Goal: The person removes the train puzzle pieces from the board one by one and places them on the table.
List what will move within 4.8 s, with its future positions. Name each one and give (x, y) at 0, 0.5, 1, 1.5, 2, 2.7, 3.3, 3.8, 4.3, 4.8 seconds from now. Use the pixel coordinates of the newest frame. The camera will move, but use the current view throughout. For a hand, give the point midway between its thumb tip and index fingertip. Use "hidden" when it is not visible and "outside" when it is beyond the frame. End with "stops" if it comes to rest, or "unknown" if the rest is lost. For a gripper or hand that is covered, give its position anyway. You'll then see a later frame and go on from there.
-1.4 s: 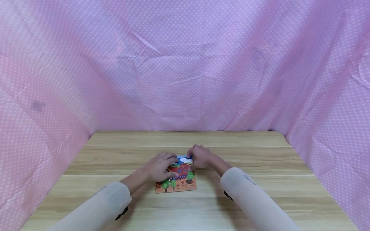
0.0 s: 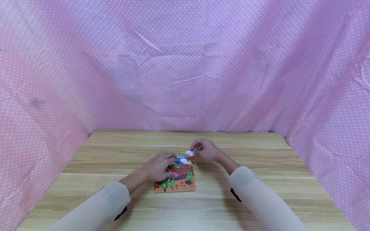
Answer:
puzzle piece with white cloud and red roof: (190, 155) (208, 148) (230, 146) (240, 149) (237, 150) stops
left hand: (177, 169) (177, 169) (177, 169) (177, 170) (176, 168) (173, 165) (164, 166) (161, 167) (161, 168) unknown
right hand: (192, 153) (211, 145) (233, 144) (243, 148) (241, 148) (224, 140) (200, 147) (182, 157) (175, 162) (175, 165)

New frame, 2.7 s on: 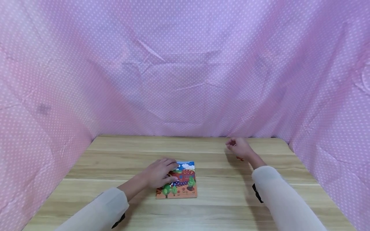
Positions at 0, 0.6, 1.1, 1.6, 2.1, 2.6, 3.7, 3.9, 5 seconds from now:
puzzle piece with blue sky and clouds: (179, 166) (179, 166) (179, 166) (179, 166) (179, 166) (175, 166) (175, 164) (175, 163) (200, 151)
left hand: (176, 173) (167, 174) (164, 175) (164, 176) unknown
right hand: (227, 146) (204, 154) (186, 164) (179, 170) (178, 172) (178, 172) (179, 164) (181, 163) (206, 152)

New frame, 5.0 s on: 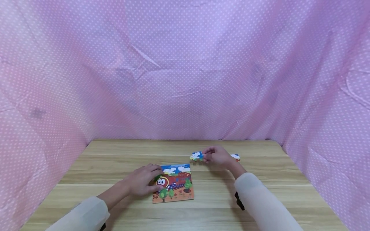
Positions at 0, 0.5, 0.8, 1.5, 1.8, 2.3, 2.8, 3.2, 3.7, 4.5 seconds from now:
puzzle piece with blue sky and clouds: (197, 156) (214, 153) (221, 156) (223, 159) stops
right hand: (203, 157) (220, 153) (226, 155) (229, 158) (226, 157) (200, 158) (175, 172) (165, 181) stops

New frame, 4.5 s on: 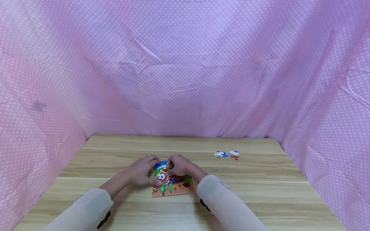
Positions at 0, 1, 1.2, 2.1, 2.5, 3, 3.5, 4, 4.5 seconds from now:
corner puzzle piece with sky and greenery: (161, 166) (161, 166) (162, 166) (191, 154) (202, 154) (204, 154) (205, 154) (204, 153) hidden
right hand: (165, 174) (166, 171) (168, 169) (191, 157) (202, 156) (206, 156) (208, 157) (206, 156) (197, 165)

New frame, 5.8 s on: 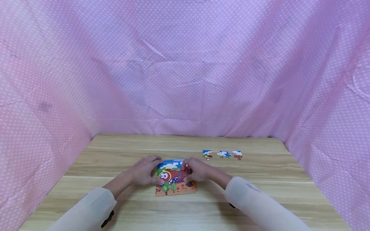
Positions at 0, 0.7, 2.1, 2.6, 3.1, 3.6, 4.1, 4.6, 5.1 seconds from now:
red and green train carriage puzzle piece: (187, 176) (187, 176) (187, 176) (187, 176) (185, 174) (184, 174) (188, 171) (205, 169) (223, 167)
left hand: (163, 173) (162, 173) (174, 189) stops
right hand: (181, 177) (181, 177) (181, 178) (181, 178) (181, 178) (183, 175) (190, 170) (206, 166) (225, 165)

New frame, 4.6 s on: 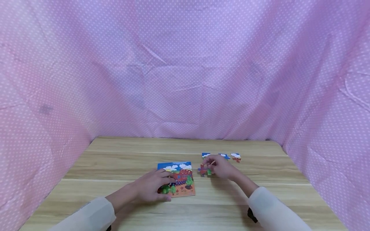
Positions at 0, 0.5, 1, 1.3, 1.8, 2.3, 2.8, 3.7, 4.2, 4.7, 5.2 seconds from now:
red and green train carriage puzzle piece: (205, 171) (222, 169) (239, 169) stops
left hand: (173, 192) (173, 192) (173, 192) (174, 192) (173, 192) (174, 190) (173, 188) (166, 190) stops
right hand: (206, 168) (224, 166) (240, 166) (242, 168) (242, 167) (239, 165) (221, 162) (189, 168) (179, 175) (173, 178) (173, 179)

